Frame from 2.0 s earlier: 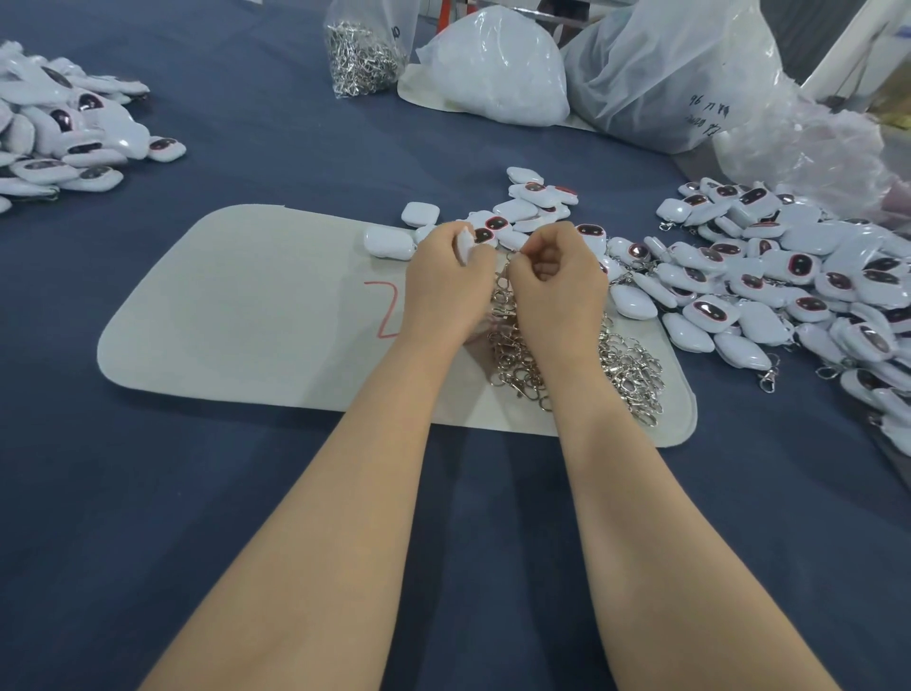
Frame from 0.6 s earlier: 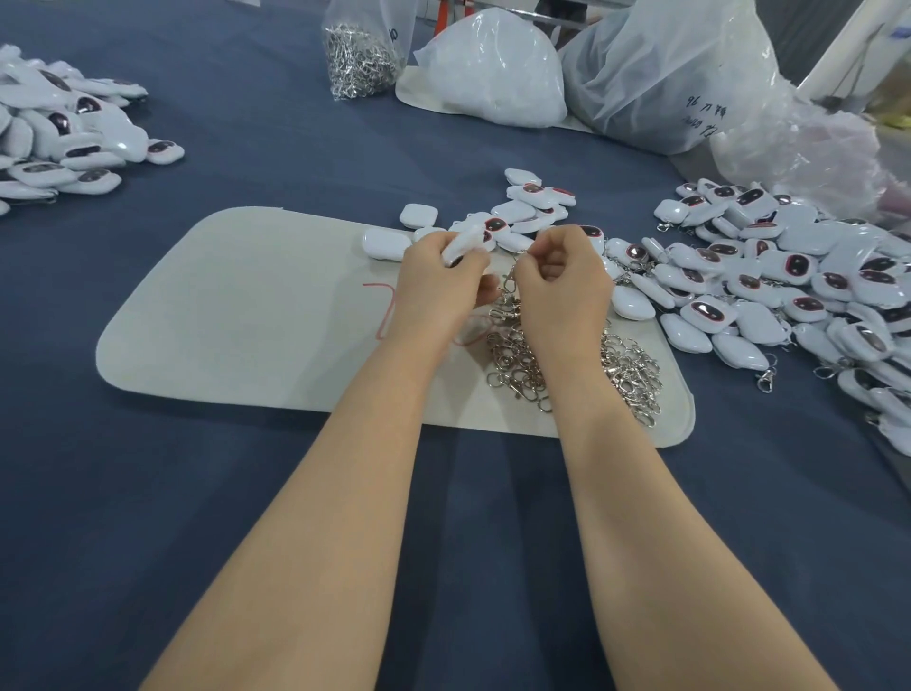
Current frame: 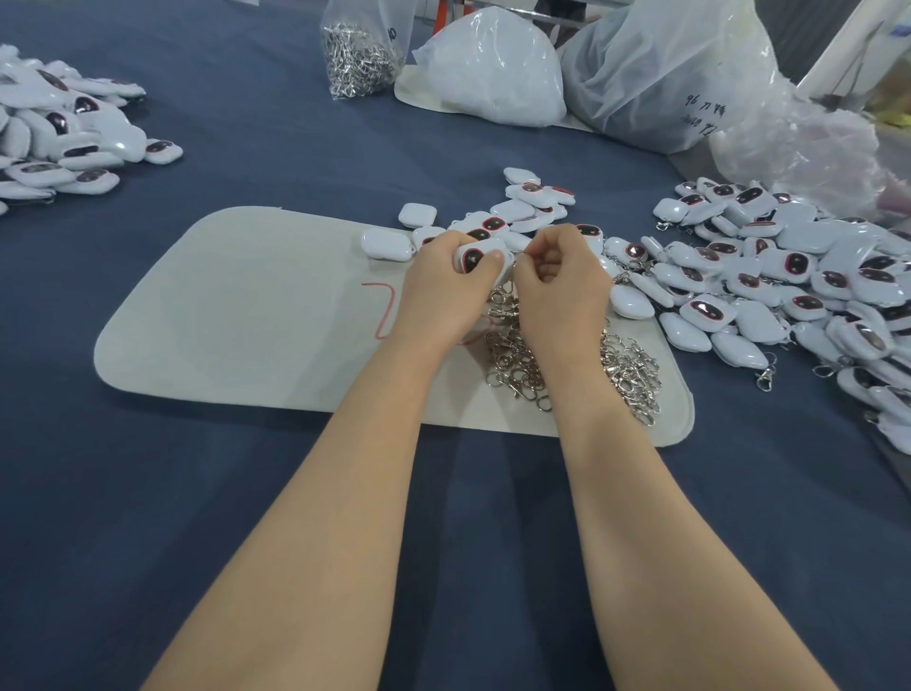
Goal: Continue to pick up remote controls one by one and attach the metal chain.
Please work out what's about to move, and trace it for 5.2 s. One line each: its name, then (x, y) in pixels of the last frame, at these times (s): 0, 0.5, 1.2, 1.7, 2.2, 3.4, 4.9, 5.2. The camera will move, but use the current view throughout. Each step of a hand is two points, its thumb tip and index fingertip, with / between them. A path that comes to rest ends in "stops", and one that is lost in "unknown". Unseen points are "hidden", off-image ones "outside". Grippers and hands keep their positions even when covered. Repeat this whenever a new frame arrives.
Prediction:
white remote with dark red button: (481, 258) (465, 262) (473, 257) (473, 252) (472, 247) (482, 233) (469, 232) (483, 228)
silver metal keychain clasp: hidden hidden (503, 247) (502, 266) (502, 247) hidden hidden hidden
left hand: (497, 249)/(485, 263) (478, 249)/(472, 258) (477, 241)/(469, 257) (461, 238)/(467, 244) (456, 234)/(466, 237) (484, 217)/(492, 195) (474, 214)/(472, 199) (492, 217)/(492, 200)
right hand: (527, 259)/(524, 253) (511, 267)/(503, 264) (505, 254)/(502, 238) (517, 244)/(507, 242) (503, 254)/(501, 242) (513, 253)/(505, 266) (513, 248)/(503, 258) (517, 249)/(506, 258)

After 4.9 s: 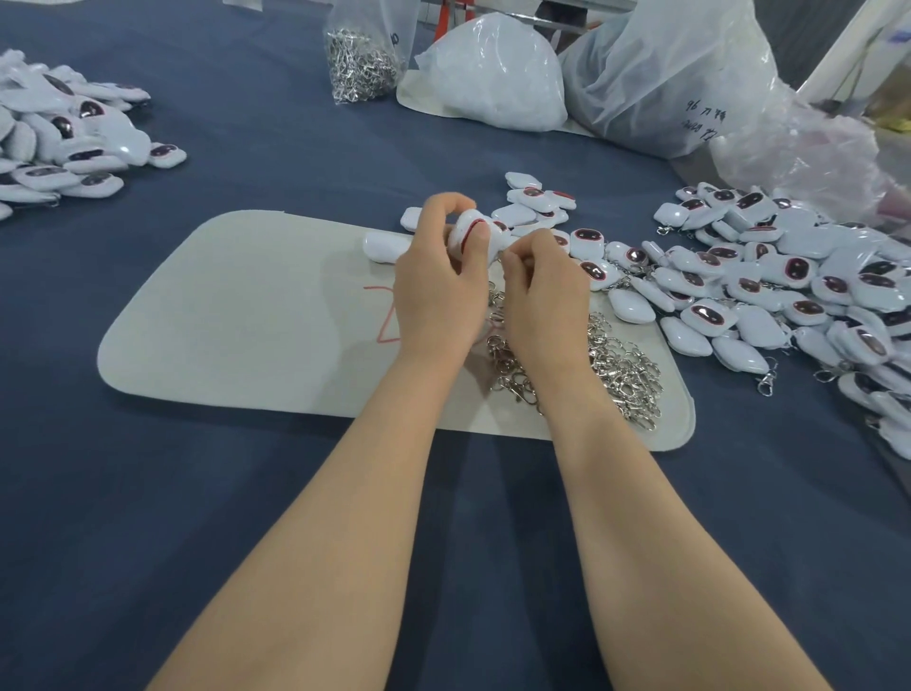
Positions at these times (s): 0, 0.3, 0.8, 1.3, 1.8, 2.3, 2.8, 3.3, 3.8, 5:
white remote with dark red button: (471, 237) (486, 233) (467, 244) (465, 244) (454, 235) (593, 276) (764, 327) stops
white remote with dark red button: (594, 272) (594, 272) (594, 272) (594, 272) (594, 272) (594, 272) (557, 255) (517, 237) (504, 257) hidden
left hand: (476, 219)/(475, 204) (494, 222)/(495, 205) (456, 245)/(457, 252) (444, 228)/(446, 229) (453, 216)/(457, 197) (450, 243)/(445, 213) (454, 256)/(463, 233) (490, 224)/(500, 249) (480, 242)/(481, 223) (450, 250)/(456, 241)
right hand: (515, 252)/(505, 263) (519, 253)/(508, 263) (502, 236)/(497, 237) (506, 238)/(502, 245) (491, 238)/(478, 238) (648, 261)/(644, 251) (561, 273)/(567, 253) (519, 238)/(530, 221) (521, 257)/(521, 258) (511, 291)/(502, 293)

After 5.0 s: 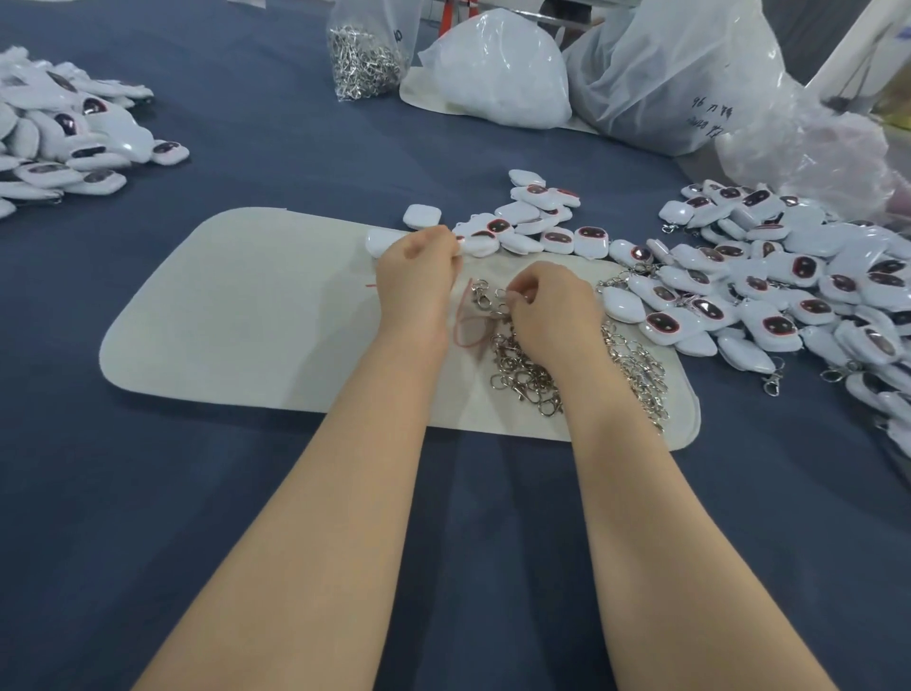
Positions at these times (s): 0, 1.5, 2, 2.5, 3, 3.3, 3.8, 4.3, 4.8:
silver metal keychain clasp: (498, 296) (523, 249) (507, 261) (498, 277) (505, 275) (505, 270) (499, 274) (501, 266) (498, 264)
left hand: (452, 247)/(459, 238) (508, 243)/(523, 248) (496, 238)/(497, 251) (488, 238)/(502, 258) (502, 255)/(509, 257) (498, 249)/(505, 268) (490, 254)/(495, 261) stops
right hand: (514, 289)/(505, 291) (526, 246)/(529, 226) (516, 260)/(514, 241) (499, 264)/(488, 248) (514, 251)/(507, 243) (518, 252)/(501, 248) (520, 247)/(502, 230) (509, 250)/(501, 246) (510, 258)/(506, 246)

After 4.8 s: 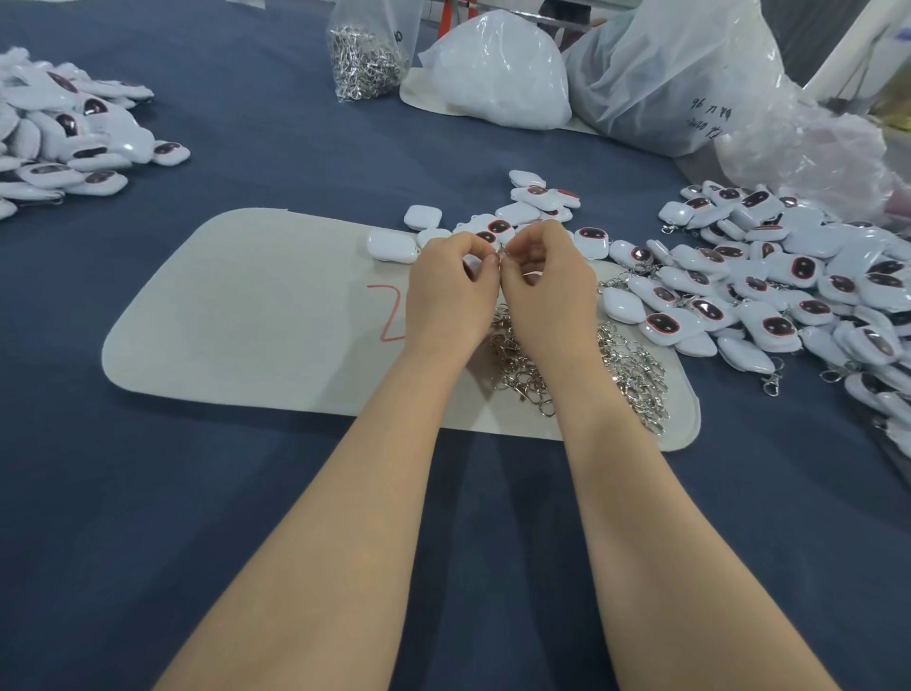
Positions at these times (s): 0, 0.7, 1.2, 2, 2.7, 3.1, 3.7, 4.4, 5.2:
white remote with dark red button: (471, 265) hidden hidden hidden (467, 256) (478, 258) (473, 257) (483, 255) (490, 241)
silver metal keychain clasp: (500, 265) (496, 265) (502, 254) (501, 266) (508, 266) (512, 266) (500, 276) (505, 267) (519, 271)
left hand: (490, 253)/(497, 257) (481, 253)/(491, 256) (481, 250)/(491, 256) (490, 245)/(490, 269) (487, 244)/(457, 217) (498, 243)/(480, 242) (485, 244)/(473, 234) (482, 247)/(471, 252) (482, 240)/(493, 229)
right hand: (511, 259)/(507, 247) (506, 266)/(503, 258) (500, 261)/(505, 253) (506, 256)/(509, 246) (535, 261)/(532, 253) (529, 257)/(526, 251) (518, 268)/(511, 262) (517, 241)/(513, 235) (533, 250)/(531, 239)

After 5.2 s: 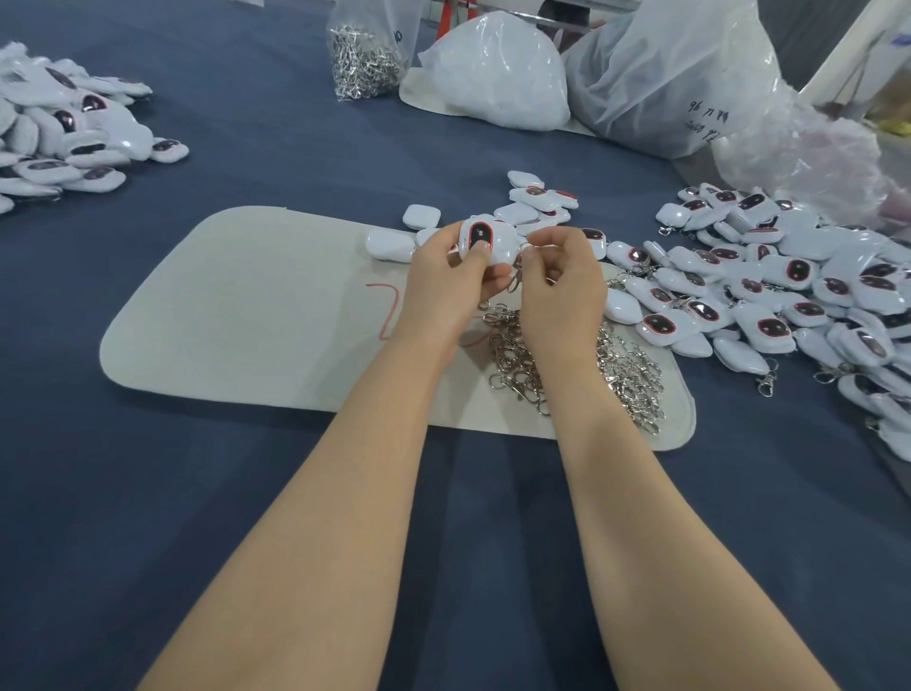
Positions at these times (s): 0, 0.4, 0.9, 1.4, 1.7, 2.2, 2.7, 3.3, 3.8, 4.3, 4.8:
white remote with dark red button: (488, 241) (490, 238) (483, 240) (479, 239) (486, 233) (470, 242) (481, 251) (501, 233) (475, 236) (473, 224) (473, 234)
silver metal keychain clasp: (517, 271) (518, 270) (511, 271) (506, 269) (503, 269) (498, 267) (505, 268) (503, 265) (502, 263) (500, 278) (499, 267)
left hand: (480, 240)/(492, 228) (481, 232)/(492, 230) (470, 222)/(475, 229) (471, 231)/(470, 221) (484, 223)/(485, 202) (460, 235)/(469, 235) (469, 246)/(471, 248) (505, 232)/(510, 216) (462, 230)/(470, 237) (471, 216)/(475, 206) (460, 223)/(469, 237)
right hand: (531, 250)/(529, 239) (530, 245)/(534, 236) (522, 246)/(520, 237) (529, 248)/(522, 238) (528, 256)/(515, 250) (504, 259)/(499, 248) (514, 241)/(510, 242) (524, 259)/(513, 270) (507, 242)/(508, 239) (511, 249)/(507, 259) (505, 247)/(502, 240)

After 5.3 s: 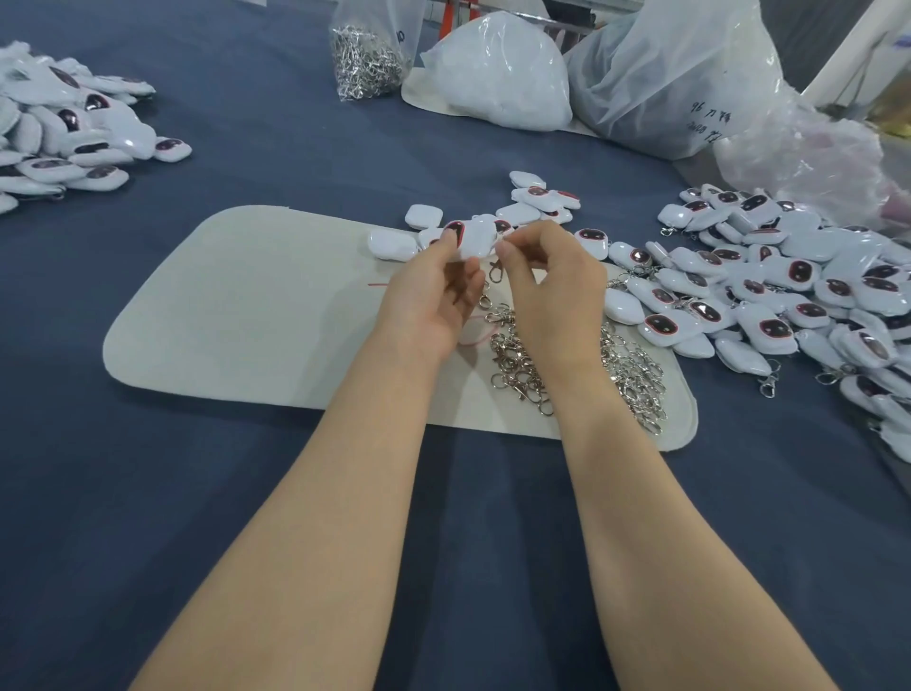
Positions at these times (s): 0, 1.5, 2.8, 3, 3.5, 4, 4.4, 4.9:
white remote with dark red button: (471, 238) hidden (769, 341) stops
white remote with dark red button: (393, 244) hidden (522, 252) (487, 230) (454, 239) (469, 257) (466, 259) (468, 265)
silver metal keychain clasp: (495, 266) hidden (768, 384) stops
silver metal keychain clasp: hidden (481, 297) hidden hidden (496, 286) (512, 263) (495, 277) (499, 267)
left hand: (462, 231)/(469, 239) (394, 243)/(397, 228) (500, 240)/(506, 256) (485, 231)/(502, 243) (442, 229)/(455, 246) (468, 239)/(491, 233) (488, 248)/(498, 256) (492, 250)/(503, 260)
right hand: (505, 242)/(503, 247) (598, 237)/(606, 221) (539, 245)/(536, 238) (534, 234)/(510, 234) (505, 286)/(504, 284) (526, 255)/(522, 245) (529, 253)/(512, 234) (510, 254)/(506, 247)

